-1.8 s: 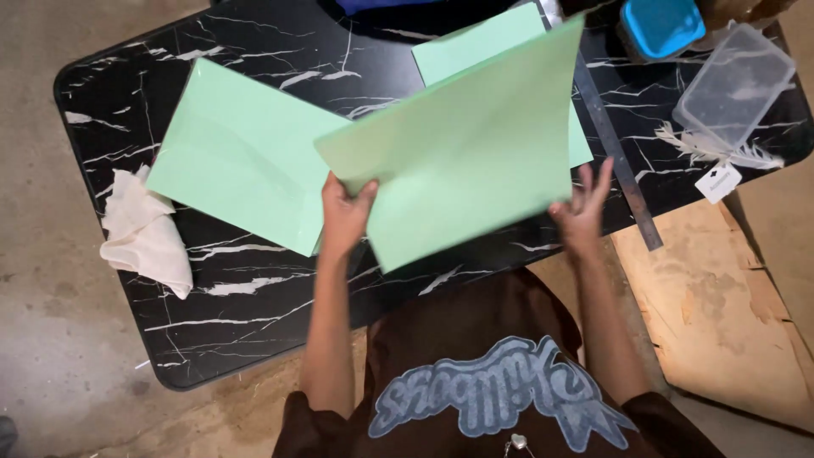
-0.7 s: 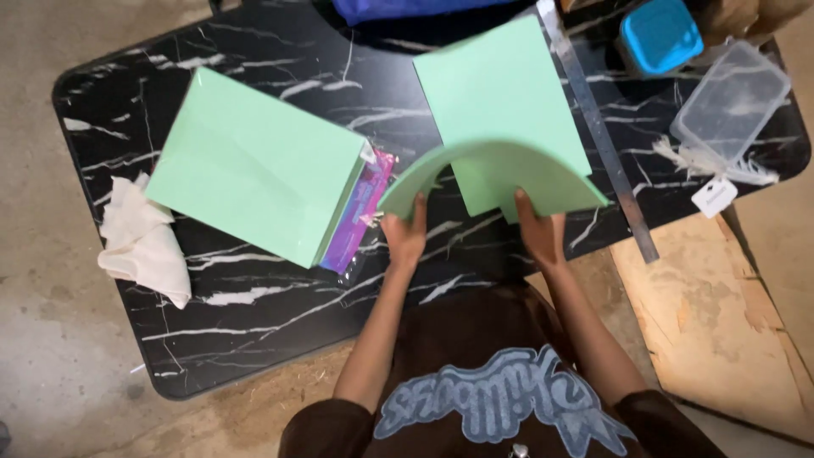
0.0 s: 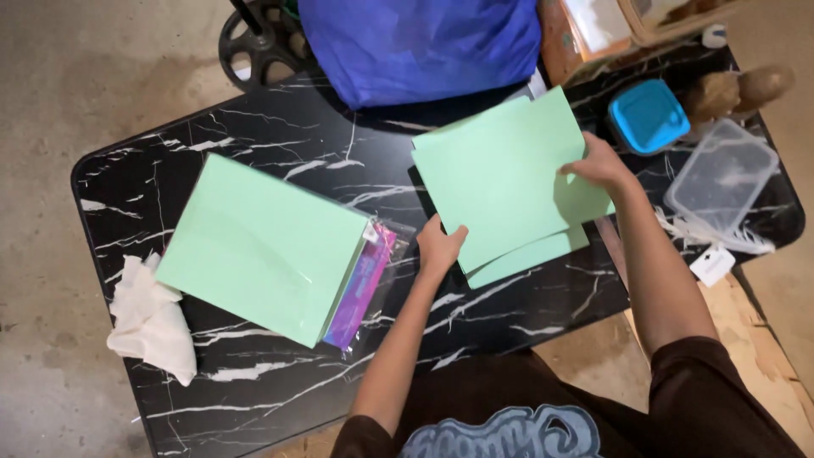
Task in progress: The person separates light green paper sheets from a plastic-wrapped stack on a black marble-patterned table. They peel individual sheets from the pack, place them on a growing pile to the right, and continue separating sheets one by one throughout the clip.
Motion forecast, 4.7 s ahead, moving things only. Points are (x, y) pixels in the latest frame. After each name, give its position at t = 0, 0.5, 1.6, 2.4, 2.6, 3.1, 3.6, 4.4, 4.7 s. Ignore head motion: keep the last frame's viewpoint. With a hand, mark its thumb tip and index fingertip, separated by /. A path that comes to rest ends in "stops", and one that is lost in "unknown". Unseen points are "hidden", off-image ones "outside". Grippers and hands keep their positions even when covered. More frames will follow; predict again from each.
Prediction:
bunch of light green sheets: (513, 182) (507, 184) (497, 170) stops
left hand: (464, 226)/(454, 215) (461, 227)/(450, 222) (419, 129)/(412, 146) (415, 124)/(400, 126) (423, 131)/(419, 118) (434, 123)/(433, 114) (457, 104)/(454, 111) (447, 109)/(442, 119) (444, 100)/(440, 108)
right hand: (562, 171)/(569, 139) (581, 153)/(582, 144) (540, 102)/(536, 88) (541, 99)/(528, 82) (526, 103)/(510, 84) (524, 92)/(522, 68) (539, 261)/(523, 270) (533, 256)/(522, 266) (552, 260)/(540, 271)

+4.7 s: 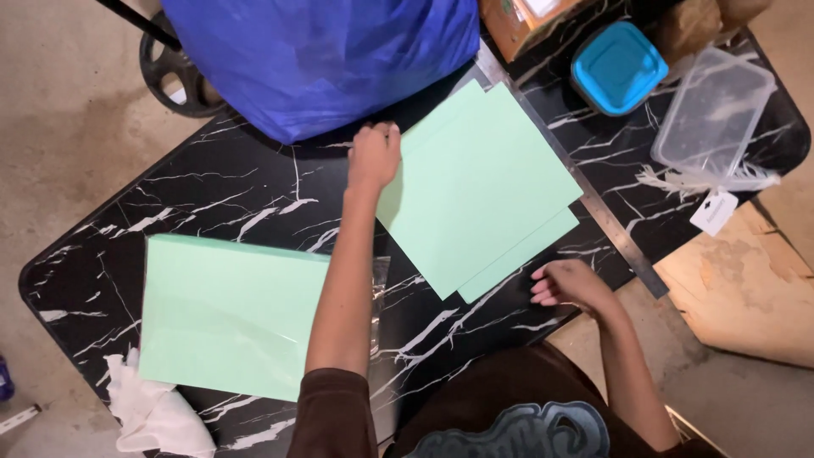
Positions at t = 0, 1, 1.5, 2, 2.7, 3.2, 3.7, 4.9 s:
plastic-wrapped pack of green paper: (244, 318) (244, 318) (244, 318) (244, 318) (244, 318) (280, 296) (253, 318) (239, 339)
left hand: (394, 126)/(392, 130) (464, 309)/(470, 305) (455, 296)/(465, 291) (458, 299)/(467, 298) (389, 332)/(389, 313) (344, 357)/(327, 342) (345, 365)/(338, 358) (244, 416)/(266, 367)
right hand: (546, 267)/(536, 278) (588, 229)/(581, 212) (587, 225)/(576, 212) (584, 221)/(582, 209) (545, 269)/(543, 256) (409, 334)/(392, 322) (386, 340)/(358, 323) (462, 306)/(480, 297)

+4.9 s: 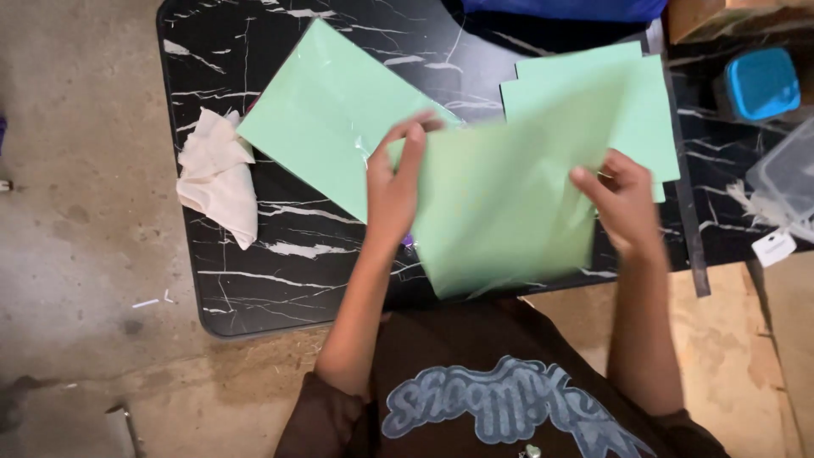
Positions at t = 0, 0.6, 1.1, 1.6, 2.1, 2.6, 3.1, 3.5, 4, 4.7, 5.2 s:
plastic-wrapped pack of green paper: (343, 122) (343, 122) (343, 122) (343, 122) (343, 122) (343, 122) (329, 130) (300, 106) (301, 115) (295, 118) (295, 118)
bunch of light green sheets: (509, 191) (542, 211) (531, 212) (565, 200) (525, 232) (522, 220) (525, 219) (512, 206) (482, 210) stops
light green paper sheet: hidden hidden (369, 137) (603, 335) (537, 230) (527, 223) (527, 222) (514, 208) (482, 210) stops
left hand: (419, 129)/(432, 117) (404, 206)/(408, 180) (409, 214)/(407, 203) (522, 439)/(518, 419) (522, 169)/(526, 159) (460, 178)/(443, 159) (367, 225)/(339, 185) (264, 206)/(270, 163) (299, 205)/(292, 189) (299, 200)/(297, 188) (301, 196)/(299, 189)
right hand: (577, 179)/(588, 184) (586, 209)/(585, 207) (576, 210)/(576, 208) (585, 215)/(582, 205) (596, 210)/(580, 208) (573, 212)/(572, 203) (574, 210)/(574, 201) (556, 192)/(560, 180) (529, 197)/(550, 181) (530, 209)/(533, 202) (531, 210)/(533, 203)

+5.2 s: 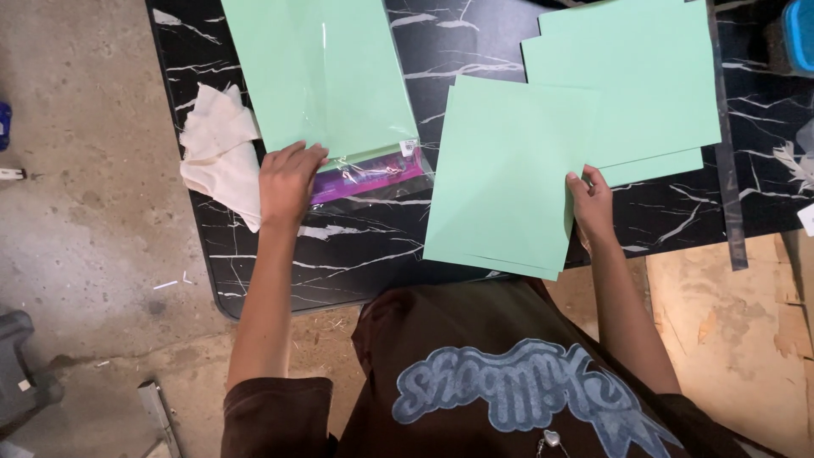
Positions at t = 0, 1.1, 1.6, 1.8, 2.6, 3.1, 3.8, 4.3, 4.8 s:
bunch of light green sheets: (511, 177) (510, 179) (514, 188) (509, 195) (496, 174) stops
light green paper sheet: hidden (359, 191) (538, 192) (520, 203) (488, 172) (492, 171) stops
light green paper sheet: hidden hidden hidden hidden hidden (320, 87) (340, 148) stops
left hand: (326, 160)/(324, 153) (367, 293)/(377, 287) (490, 120)/(489, 119) (480, 121)/(484, 124) (328, 173)/(308, 133) (324, 172)/(321, 146) (375, 233)/(383, 248) (339, 238)/(344, 233) (340, 236)/(328, 220)

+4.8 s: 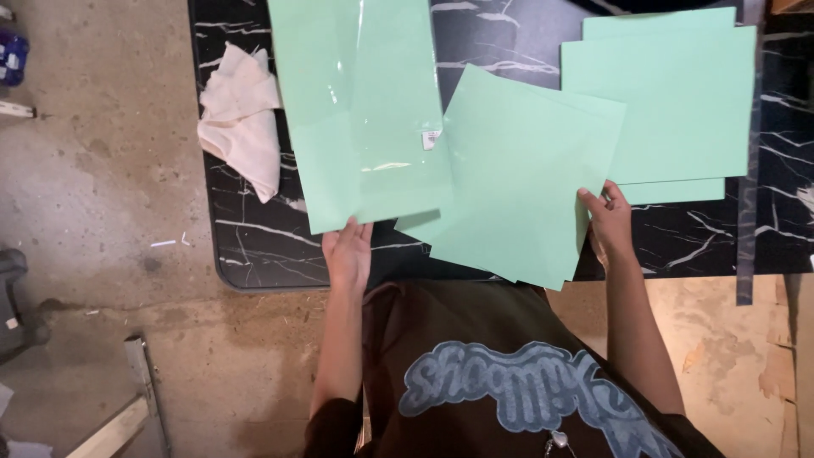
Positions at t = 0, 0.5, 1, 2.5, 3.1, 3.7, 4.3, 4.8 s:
bunch of light green sheets: (520, 178) (520, 182) (526, 176) (521, 179) (515, 179) (504, 183) (552, 167) (669, 134)
light green paper sheet: (369, 130) (365, 128) (305, 291) (533, 175) (529, 175) hidden hidden hidden
light green paper sheet: hidden hidden (381, 156) (361, 146) (361, 319) (554, 175) (560, 157) hidden
left hand: (352, 219)/(342, 201) (346, 212)/(338, 207) (225, 332)/(179, 296) (376, 244)/(311, 190) (292, 266)/(313, 247) (513, 119)/(551, 107) (476, 139)/(470, 126) (534, 167)/(529, 133)
right hand: (580, 191)/(586, 180) (583, 194)/(587, 184) (587, 188)/(592, 177) (576, 181)/(581, 195) (573, 189)/(581, 187) (609, 178)/(586, 178) (606, 192)/(607, 187) (682, 210)/(737, 156)

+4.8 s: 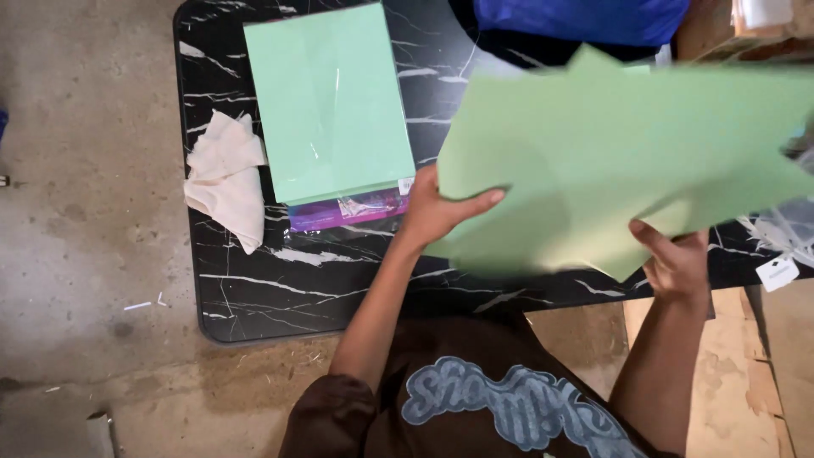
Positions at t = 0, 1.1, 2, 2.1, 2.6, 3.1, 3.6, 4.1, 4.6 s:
bunch of light green sheets: (604, 163) (566, 182) (554, 126) (547, 135) (519, 217) (519, 216) (517, 220) stops
light green paper sheet: hidden hidden hidden hidden hidden hidden (336, 108) (338, 121) (348, 174)
left hand: (498, 198)/(490, 171) (492, 200)/(482, 158) (471, 172)/(465, 163) (465, 180)/(461, 165) (323, 222)/(314, 210) (341, 199)/(341, 173) (326, 193)/(326, 176) (335, 203)/(329, 208) (344, 266)/(344, 262)
right hand: (630, 225)/(664, 178) (553, 221)/(574, 191) (544, 193)/(551, 191) (541, 201)/(548, 198) (550, 237)/(547, 236) (544, 238)/(548, 239) stops

